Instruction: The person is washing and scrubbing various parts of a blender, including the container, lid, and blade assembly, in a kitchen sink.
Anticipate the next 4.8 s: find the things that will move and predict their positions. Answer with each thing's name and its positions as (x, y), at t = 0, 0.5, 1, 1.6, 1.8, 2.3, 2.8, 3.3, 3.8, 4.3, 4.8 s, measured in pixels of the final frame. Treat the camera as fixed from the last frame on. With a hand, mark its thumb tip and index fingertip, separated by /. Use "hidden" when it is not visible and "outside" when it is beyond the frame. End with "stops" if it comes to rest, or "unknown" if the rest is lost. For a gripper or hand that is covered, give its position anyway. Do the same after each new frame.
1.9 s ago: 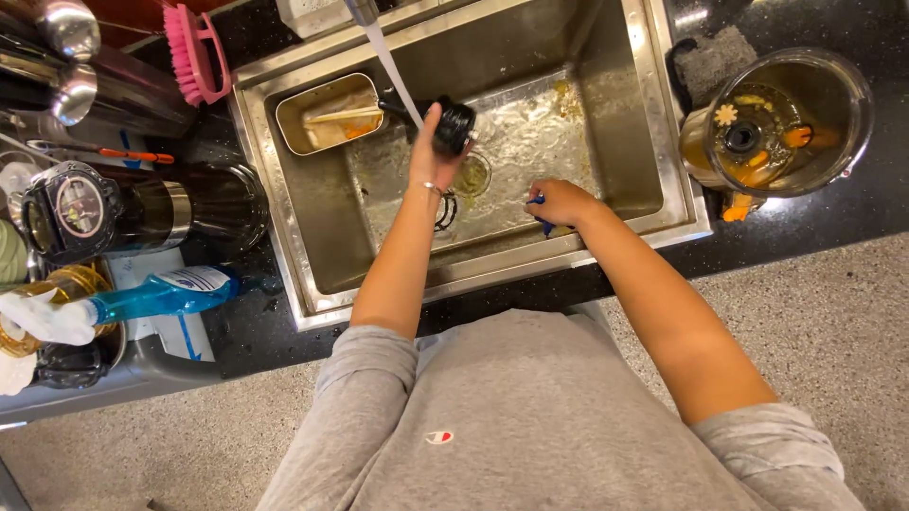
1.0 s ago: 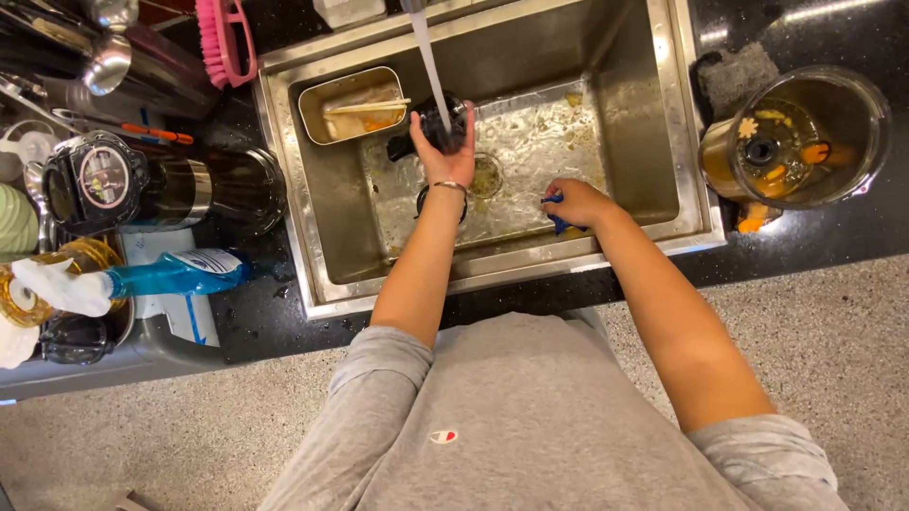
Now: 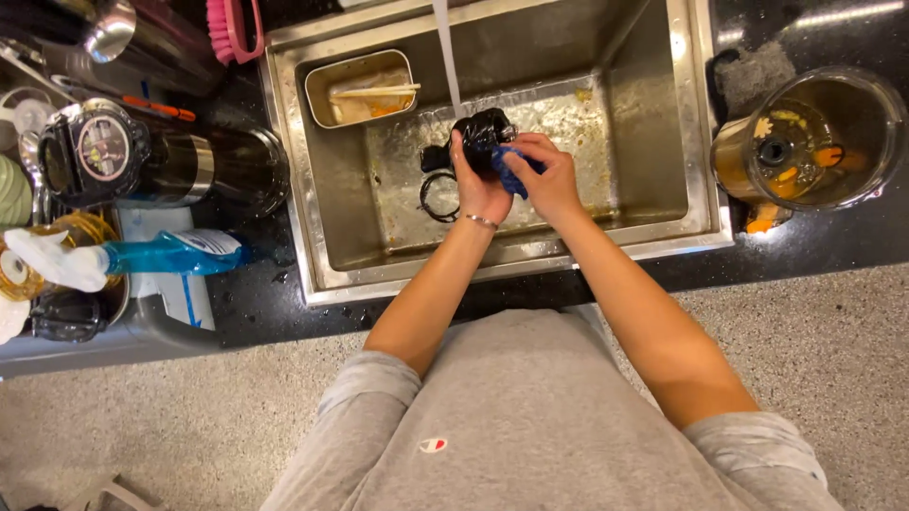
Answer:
black plastic juicer auger: (473, 141) (473, 144) (432, 114) (465, 114) (495, 93) (454, 128) (431, 87) (410, 102) (429, 80) (459, 78) (455, 87)
blue scrubbing cloth: (513, 169) (517, 171) (573, 176) (565, 181) (564, 178) (561, 174) (538, 171) (524, 172) (525, 189) (520, 196) (520, 198)
left hand: (454, 130)/(485, 121) (457, 127)/(492, 123) (418, 101)/(435, 94) (491, 124)/(473, 90) (502, 132)/(488, 84) (468, 137)/(462, 115) (415, 72)/(442, 65) (369, 92)/(414, 80) (386, 70)/(439, 51) (484, 112)/(456, 83) (437, 114)/(433, 63)
right hand: (509, 154)/(509, 145) (531, 149)/(533, 152) (561, 173)/(575, 175) (552, 178)/(556, 173) (550, 177)/(554, 173) (548, 175)/(552, 170) (526, 173)/(532, 166) (510, 174)/(520, 167) (511, 191)/(516, 185) (510, 201)/(509, 198) (511, 199)/(509, 198)

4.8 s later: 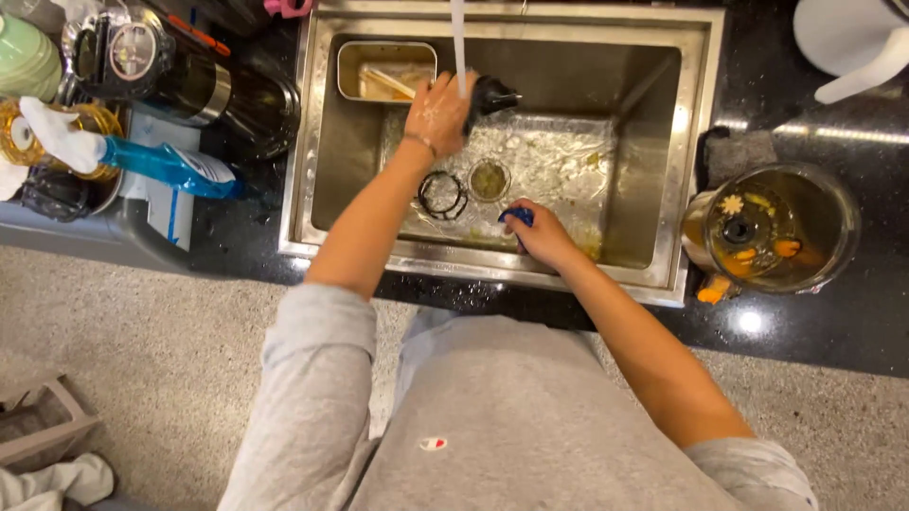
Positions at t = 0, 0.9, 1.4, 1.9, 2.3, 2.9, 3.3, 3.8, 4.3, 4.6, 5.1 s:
black plastic juicer auger: (483, 99) (462, 111) (471, 104) (455, 117) (467, 126) (488, 89) (447, 140) (452, 181) (352, 172) (287, 202) (303, 207)
blue scrubbing cloth: (517, 217) (520, 222) (514, 224) (508, 224) (509, 226) (508, 221) (510, 224) (509, 229) (522, 228) (488, 213) (451, 212)
left hand: (460, 119)/(468, 72) (456, 105)/(444, 94) (433, 89)/(467, 84) (418, 115)/(453, 106) (430, 121)/(464, 119) (501, 132)/(474, 66) (464, 167)/(434, 105) (441, 197)/(434, 145) (346, 202)/(307, 151) (279, 233)/(256, 192) (281, 226)/(274, 193)
right hand: (508, 216)/(507, 214) (508, 217)/(507, 214) (503, 220)/(501, 220) (498, 223)/(497, 222) (498, 224)/(497, 225) (497, 221)/(497, 220) (497, 221)/(496, 222) (497, 223)/(496, 223) (511, 224)/(510, 222) (475, 210)/(476, 205) (438, 209)/(441, 203)

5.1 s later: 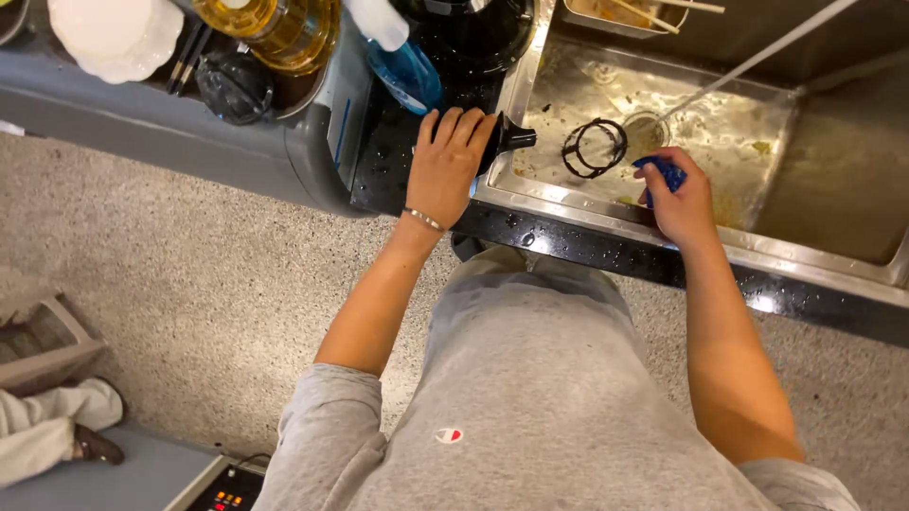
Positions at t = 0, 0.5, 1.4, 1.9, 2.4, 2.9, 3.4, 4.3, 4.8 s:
black plastic juicer auger: (490, 139) (494, 125) (602, 139) stops
black ring-shaped plastic cage frame: (594, 148) (594, 148) (602, 159) (642, 149) (749, 146) (743, 146) (687, 159) (726, 129) (723, 171)
blue scrubbing cloth: (660, 173) (656, 170) (818, 208) (801, 214) (738, 164) (741, 154) (755, 155) (787, 158) (766, 167)
left hand: (468, 157)/(490, 114) (485, 171)/(497, 114) (617, 185)/(623, 128) (639, 168)/(651, 120) (747, 145)/(769, 97) (758, 132)/(746, 94) (681, 120)/(678, 129) (702, 119)/(723, 116) (736, 141)/(714, 106)
right hand: (644, 168)/(645, 162) (640, 167)/(641, 161) (808, 202)/(817, 197) (808, 213)/(811, 199) (777, 144)/(735, 135) (790, 131)/(741, 155) (794, 140)/(744, 174) (845, 150)/(801, 129) (779, 152)/(745, 179)

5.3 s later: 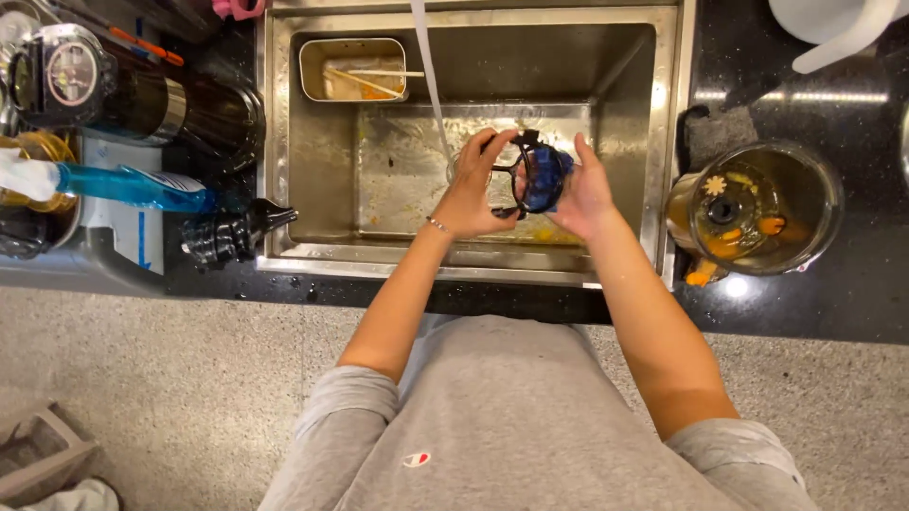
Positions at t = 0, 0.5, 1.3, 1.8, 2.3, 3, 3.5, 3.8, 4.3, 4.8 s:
black ring-shaped plastic cage frame: (514, 175) (492, 164) (529, 163) (518, 164) (507, 155) (504, 152) (479, 124) (461, 81) (428, 124) (422, 130)
blue scrubbing cloth: (545, 177) (567, 174) (557, 134) (563, 150) (545, 158) (525, 167) (532, 163) (549, 180) (528, 192) (531, 195)
left hand: (517, 212)/(509, 132) (492, 181)/(460, 109) (514, 171)/(517, 110) (496, 190)/(501, 99) (484, 145)/(504, 97) (500, 187)/(474, 107) (473, 145)/(432, 79) (449, 67)/(429, 54) (387, 134)/(429, 132) (380, 146)/(429, 149)
right hand: (584, 136)/(533, 155) (600, 137)/(560, 154) (560, 156)/(567, 135) (572, 150)/(550, 134) (549, 162)/(548, 155) (536, 149)/(516, 153) (536, 138)/(517, 166) (546, 175)/(546, 174) (525, 191)/(529, 183) (527, 193)/(527, 193)

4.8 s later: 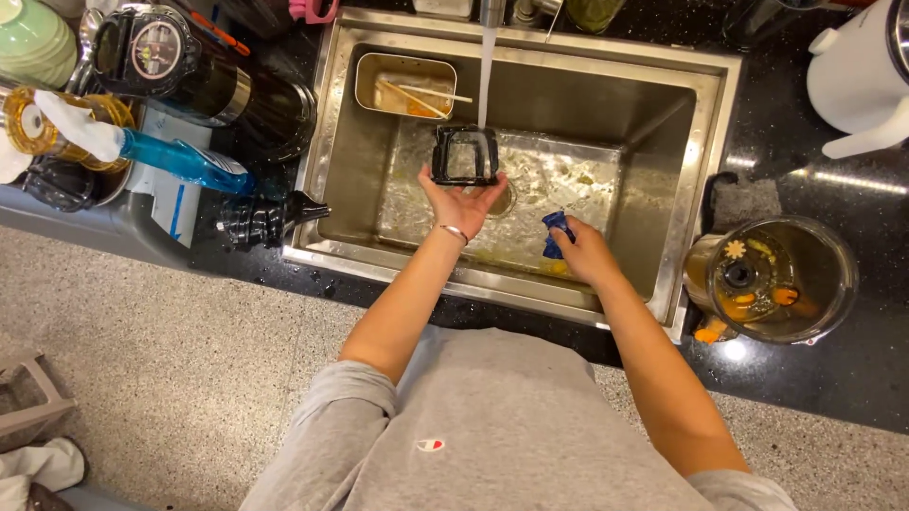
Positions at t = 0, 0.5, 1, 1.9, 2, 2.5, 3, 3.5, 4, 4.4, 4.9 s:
black ring-shaped plastic cage frame: (464, 155) (487, 154) (493, 160) (484, 144) (498, 145) (493, 114) (455, 100) (453, 108) (430, 113) (459, 140) (440, 119)
left hand: (424, 162)/(466, 173) (442, 158)/(489, 173) (452, 160)/(507, 178) (458, 130)/(434, 115) (492, 140)/(468, 86) (485, 124)/(476, 64) (469, 125)/(421, 88) (492, 141)/(415, 109) (459, 135)/(394, 120) (453, 160)/(417, 123) (424, 145)/(388, 98)

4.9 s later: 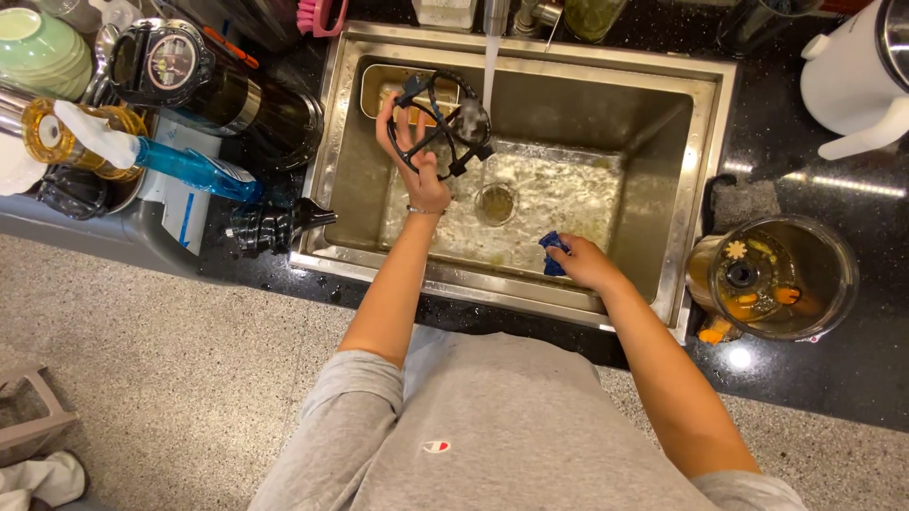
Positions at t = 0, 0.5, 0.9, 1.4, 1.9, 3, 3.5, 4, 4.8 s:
black ring-shaped plastic cage frame: (440, 125) (478, 118) (522, 114) (518, 141) (483, 154) (519, 108) (468, 133) (461, 151) (464, 157)
left hand: (425, 150)/(390, 105) (467, 117)/(431, 83) (519, 143)/(516, 74) (512, 170)/(499, 114) (488, 186)/(467, 141) (485, 98)/(504, 104) (430, 133)/(473, 130) (422, 143)/(470, 135) (419, 139)/(475, 131)

